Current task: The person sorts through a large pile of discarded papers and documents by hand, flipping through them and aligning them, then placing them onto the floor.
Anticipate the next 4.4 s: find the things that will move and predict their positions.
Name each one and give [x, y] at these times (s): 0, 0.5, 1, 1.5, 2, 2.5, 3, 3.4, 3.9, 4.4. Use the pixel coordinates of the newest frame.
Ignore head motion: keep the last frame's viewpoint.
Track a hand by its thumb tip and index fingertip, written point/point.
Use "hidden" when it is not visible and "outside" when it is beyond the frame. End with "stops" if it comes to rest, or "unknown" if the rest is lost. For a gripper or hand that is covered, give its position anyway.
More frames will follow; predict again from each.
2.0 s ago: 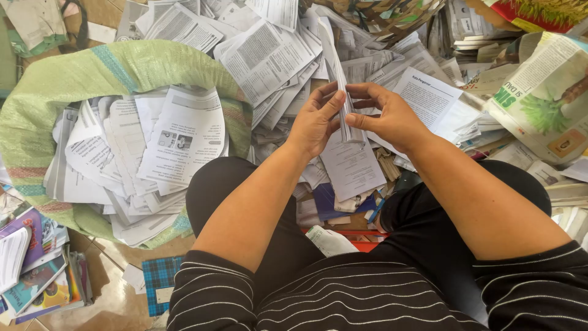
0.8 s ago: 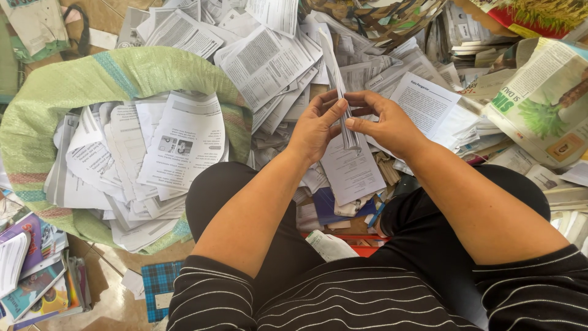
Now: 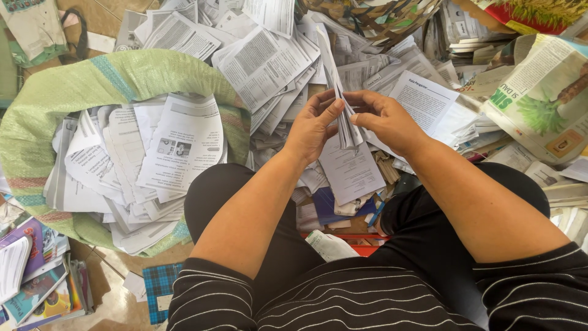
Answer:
coverless printed booklet: [338, 94] [337, 96] [346, 110] [367, 122] [375, 117] [312, 100] [322, 114] [304, 116] [309, 110] [286, 90]
white printed text pages: hidden hidden hidden hidden hidden hidden hidden [368, 107] [412, 106] [491, 64]
left hand: [339, 102]/[339, 91] [338, 104]/[336, 89] [328, 114]/[327, 102] [339, 140]/[341, 128] [314, 127]/[325, 116] [274, 102]/[280, 87] [288, 113]/[294, 99] [273, 113]/[286, 105] [275, 83]/[265, 98] [217, 71]/[221, 88]
right hand: [353, 120]/[343, 98] [360, 131]/[341, 95] [374, 116]/[368, 101] [375, 101]/[383, 91] [425, 78]/[425, 78] [422, 104]/[423, 97] [389, 113]/[404, 87] [413, 88]/[393, 105] [464, 80]/[462, 76] [551, 64]/[549, 60]

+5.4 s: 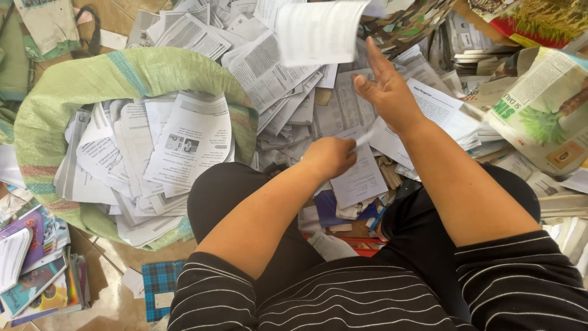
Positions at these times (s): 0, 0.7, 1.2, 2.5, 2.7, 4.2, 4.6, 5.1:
coverless printed booklet: [354, 140] [346, 84] [348, 97] [353, 104] [347, 109] [351, 130] [350, 126] [336, 118]
white printed text pages: [317, 32] [238, 53] stops
left hand: [354, 155]/[351, 149] [350, 98]/[349, 90] [356, 104]/[347, 86] [353, 111]/[348, 87] [345, 119]/[350, 97] [352, 133]/[349, 127] [354, 127]/[348, 122] [334, 112]/[327, 115]
right hand: [357, 76]/[364, 40] [349, 119]/[352, 89] [355, 123]/[351, 89] [367, 123]/[355, 93] [369, 133]/[354, 99] [357, 131]/[359, 128] [356, 124]/[356, 127] [362, 128]/[368, 111]

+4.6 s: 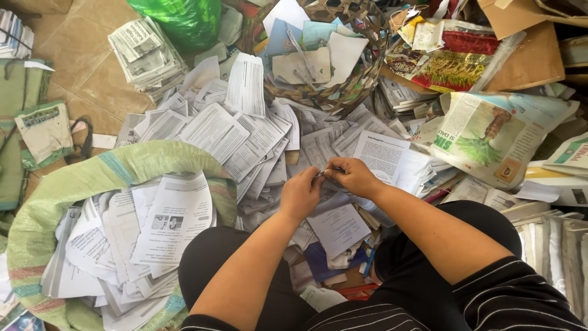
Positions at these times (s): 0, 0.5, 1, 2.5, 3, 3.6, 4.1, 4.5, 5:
coverless printed booklet: [322, 177] [308, 172] [282, 167] [334, 224] [320, 161] [307, 125] [320, 138] [322, 137] [325, 140]
printed pages with gray chapter header: hidden [330, 176] [345, 175] [297, 107] [171, 112] stops
left hand: [324, 177]/[318, 174] [305, 167]/[300, 170] [282, 159]/[280, 163] [337, 197]/[337, 191] [312, 156]/[310, 157] [327, 132]/[319, 119] [296, 125]/[313, 109] [310, 137]/[310, 116] [311, 137]/[317, 121]
right hand: [326, 174]/[328, 176] [333, 176]/[335, 161] [363, 149]/[359, 146] [325, 134]/[321, 123] [333, 162]/[331, 157] [332, 152]/[326, 117] [318, 140]/[319, 119] [319, 142]/[320, 120] [322, 141]/[323, 118]

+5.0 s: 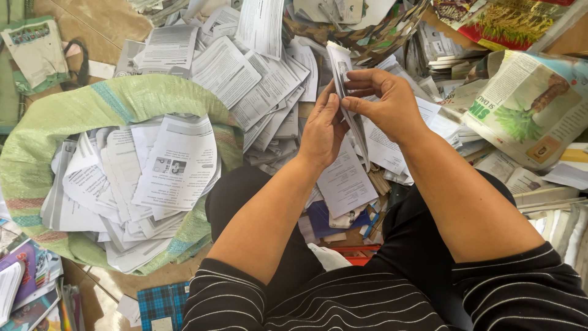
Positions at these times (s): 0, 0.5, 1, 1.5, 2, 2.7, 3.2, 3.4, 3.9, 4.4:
coverless printed booklet: [347, 101] [348, 103] [347, 104] [347, 107] [348, 110] [346, 108] [347, 112] [348, 112] [347, 117] [344, 127]
left hand: [331, 96]/[340, 78] [333, 97]/[344, 84] [335, 100]/[346, 84] [334, 102]/[343, 87] [332, 103]/[343, 88] [332, 104]/[341, 88] [333, 105]/[342, 90] [333, 107]/[341, 93] [342, 115]/[337, 92] [339, 124]/[338, 98]
right hand: [345, 102]/[348, 75] [349, 104]/[348, 80] [341, 115]/[344, 89] [343, 118]/[344, 87] [344, 120]/[342, 84] [340, 117]/[341, 84] [344, 118]/[342, 85] [351, 115]/[344, 88] [350, 115]/[344, 91] [346, 116]/[351, 96]

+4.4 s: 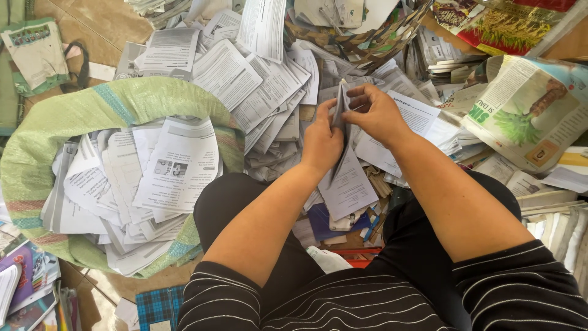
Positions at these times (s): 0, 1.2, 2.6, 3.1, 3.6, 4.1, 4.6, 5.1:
coverless printed booklet: [341, 129] [336, 129] [293, 117] [302, 135] [271, 128] [319, 183] [327, 180] [343, 183]
white pages with dense text: hidden [382, 130] [362, 129] [409, 138] [457, 95] [401, 89] [316, 82] [332, 88]
left hand: [336, 126]/[335, 100] [328, 105]/[329, 100] [278, 91]/[270, 93] [278, 97]/[258, 104] [214, 95]/[201, 109] [336, 159]/[314, 141] [339, 146]/[319, 133] [338, 135]/[320, 106]
right hand: [342, 117]/[347, 98] [367, 89]/[365, 90] [371, 100]/[365, 101] [422, 90]/[416, 91] [491, 71]/[491, 70] [423, 83]/[422, 82] [353, 75]/[346, 68] [333, 111]/[325, 103]

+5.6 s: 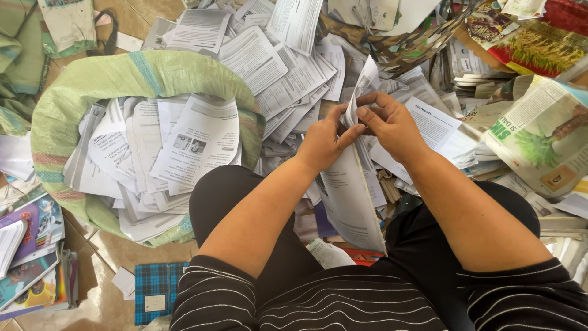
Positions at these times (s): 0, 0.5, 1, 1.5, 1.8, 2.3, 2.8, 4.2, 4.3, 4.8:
coverless printed booklet: [354, 191] [350, 194] [350, 196] [350, 197] [350, 197] [346, 191] [333, 197] [335, 191] stops
white pages with dense text: [363, 92] [355, 100] [355, 101] [356, 101] [356, 102] [355, 118] [384, 138] hidden hidden hidden
left hand: [363, 129]/[350, 107] [362, 134]/[350, 107] [363, 135]/[351, 107] [363, 134]/[351, 106] [362, 134]/[350, 107] [354, 131]/[345, 108] [359, 137]/[343, 137] [358, 163]/[351, 161] [358, 162]/[351, 161] [355, 156]/[348, 155]
right hand: [362, 111]/[357, 105] [358, 115]/[355, 115] [358, 116]/[356, 117] [358, 116]/[358, 122] [357, 116]/[358, 123] [365, 120]/[367, 125] [397, 123]/[397, 126] [371, 141]/[372, 120] [375, 136]/[374, 123] [390, 115]/[392, 116]

